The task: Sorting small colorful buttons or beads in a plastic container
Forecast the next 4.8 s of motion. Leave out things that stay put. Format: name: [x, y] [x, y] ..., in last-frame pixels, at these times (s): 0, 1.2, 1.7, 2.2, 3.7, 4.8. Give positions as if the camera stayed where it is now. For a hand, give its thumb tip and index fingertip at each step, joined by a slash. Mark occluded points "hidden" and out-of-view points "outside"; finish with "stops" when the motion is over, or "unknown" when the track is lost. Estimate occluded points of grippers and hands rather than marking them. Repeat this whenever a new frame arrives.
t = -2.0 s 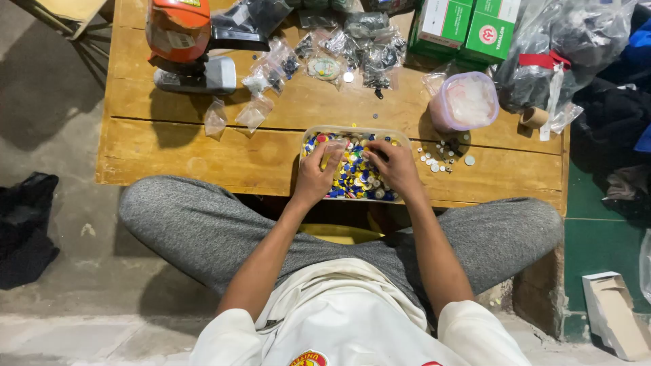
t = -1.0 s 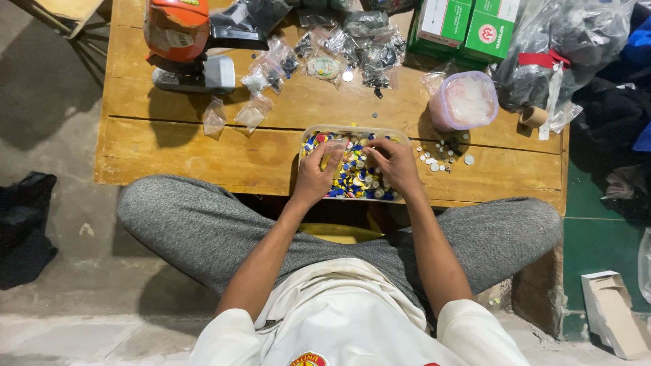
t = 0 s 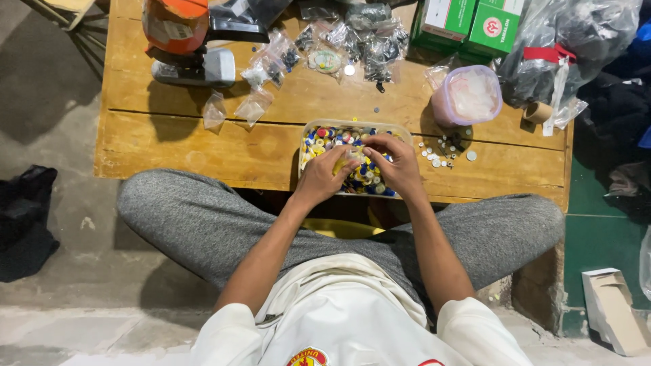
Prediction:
small clear plastic bag of yellow buttons: [347, 161] [339, 146] [335, 144] [334, 145] stops
left hand: [358, 163]/[356, 149] [349, 157]/[337, 141] [348, 154]/[336, 143] [346, 154]/[336, 139] [335, 144]/[337, 144] [334, 144]/[337, 144]
right hand: [363, 148]/[362, 140] [354, 166]/[346, 149] [366, 150]/[362, 138] [367, 152]/[365, 138] [378, 137]/[375, 130] [385, 154]/[373, 131]

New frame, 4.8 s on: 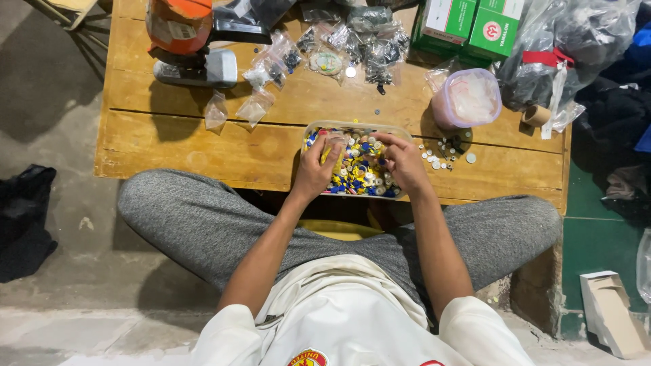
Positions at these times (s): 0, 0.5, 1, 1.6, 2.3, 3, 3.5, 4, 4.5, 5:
small clear plastic bag of yellow buttons: [332, 147] [332, 147] [331, 149] [338, 158] [342, 162] [341, 152] [341, 150] [336, 147] [335, 155] [338, 155]
left hand: [335, 144]/[338, 143] [340, 146]/[340, 144] [339, 147]/[342, 145] [351, 158]/[349, 151] [360, 163]/[354, 150] [354, 163]/[342, 144] [353, 163]/[339, 145] [349, 159]/[336, 150] [355, 159]/[341, 139] [352, 159]/[340, 140]
right hand: [386, 154]/[374, 132] [376, 150]/[366, 138] [371, 154]/[359, 142] [366, 149]/[364, 143] [373, 149]/[369, 143] [363, 161]/[357, 147] [373, 152]/[369, 137] [380, 158]/[373, 135] [368, 158]/[362, 147] [364, 160]/[358, 151]

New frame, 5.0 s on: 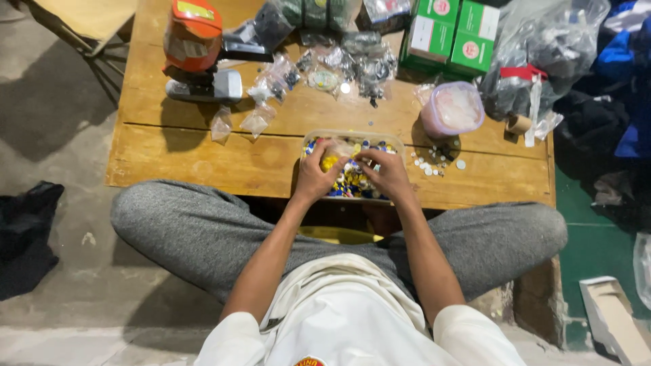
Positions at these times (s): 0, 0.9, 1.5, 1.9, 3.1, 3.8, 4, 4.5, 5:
left hand: [348, 158]/[336, 142] [356, 166]/[351, 154] [353, 161]/[348, 154] [348, 164]/[338, 148] [345, 161]/[338, 150] [343, 159]/[337, 151] [342, 159]/[337, 150] [343, 159]/[336, 153] [344, 157]/[337, 147]
right hand: [360, 164]/[354, 155] [361, 156]/[362, 146] [369, 148]/[366, 141] [349, 178]/[345, 161] [361, 158]/[356, 150] [370, 150]/[367, 143] [366, 154]/[361, 145] [368, 166]/[368, 151] [360, 169]/[355, 153]

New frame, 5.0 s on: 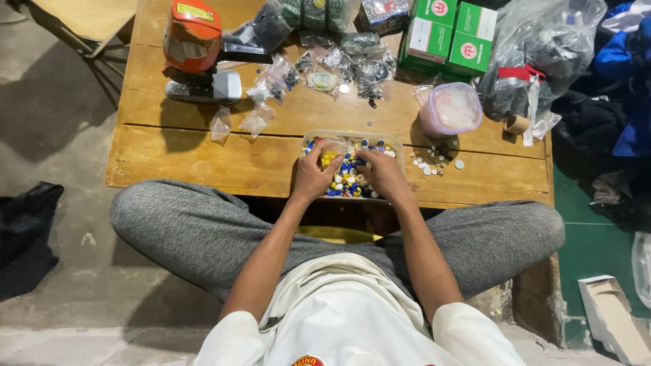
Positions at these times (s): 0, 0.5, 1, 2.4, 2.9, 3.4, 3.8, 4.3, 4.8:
right hand: [359, 169]/[354, 153] [362, 162]/[354, 151] [359, 153]/[356, 148] [363, 163]/[358, 151] [366, 160]/[359, 152] [351, 172]/[349, 154] [356, 167]/[354, 160] [362, 164]/[357, 156] [365, 157]/[359, 148]

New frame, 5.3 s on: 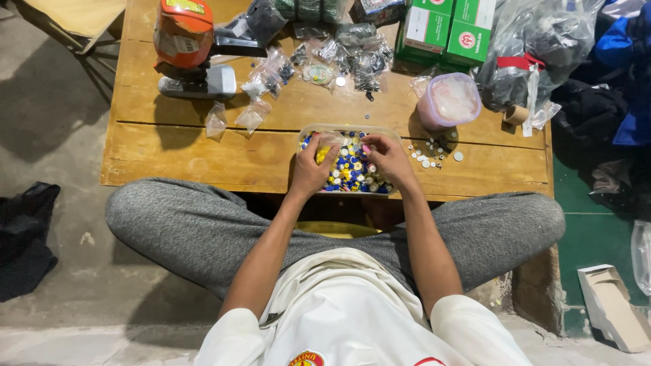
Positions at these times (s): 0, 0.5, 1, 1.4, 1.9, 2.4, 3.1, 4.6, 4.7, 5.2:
small clear plastic bag of yellow buttons: [327, 148] [327, 149] [326, 150] [327, 150] [339, 159] [339, 159] [336, 153] stops
left hand: [340, 147]/[333, 142] [340, 146]/[333, 141] [340, 146]/[333, 141] [341, 147]/[333, 140] [348, 165]/[348, 152] [347, 164]/[349, 152] [346, 157]/[339, 148] stops
right hand: [366, 157]/[361, 138] [361, 152]/[359, 140] [362, 156]/[358, 145] [360, 150]/[358, 143] [355, 152]/[355, 145] [366, 142]/[360, 137] [356, 162]/[355, 154] [355, 163]/[356, 145] [351, 167]/[352, 152] [358, 154]/[355, 146]

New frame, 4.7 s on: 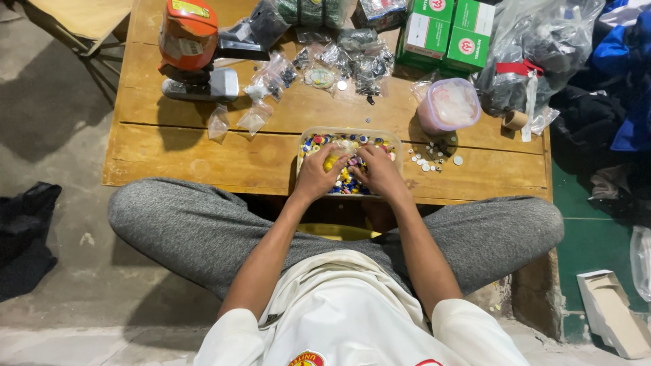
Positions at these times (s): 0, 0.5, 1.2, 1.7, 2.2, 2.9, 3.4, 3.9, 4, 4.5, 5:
left hand: [348, 158]/[342, 150] [348, 158]/[342, 151] [348, 158]/[340, 150] [337, 148]/[334, 143] [343, 156]/[328, 138] [348, 158]/[343, 142] [353, 165]/[352, 150] [350, 156]/[351, 148] stops
right hand: [352, 170]/[353, 154] [359, 157]/[356, 149] [369, 151]/[360, 143] [377, 154]/[365, 142] [349, 166]/[347, 159] [359, 152]/[356, 147] [359, 149]/[354, 145] [347, 180]/[350, 163] [347, 174]/[350, 159] [356, 158]/[351, 149] [359, 160]/[354, 148]

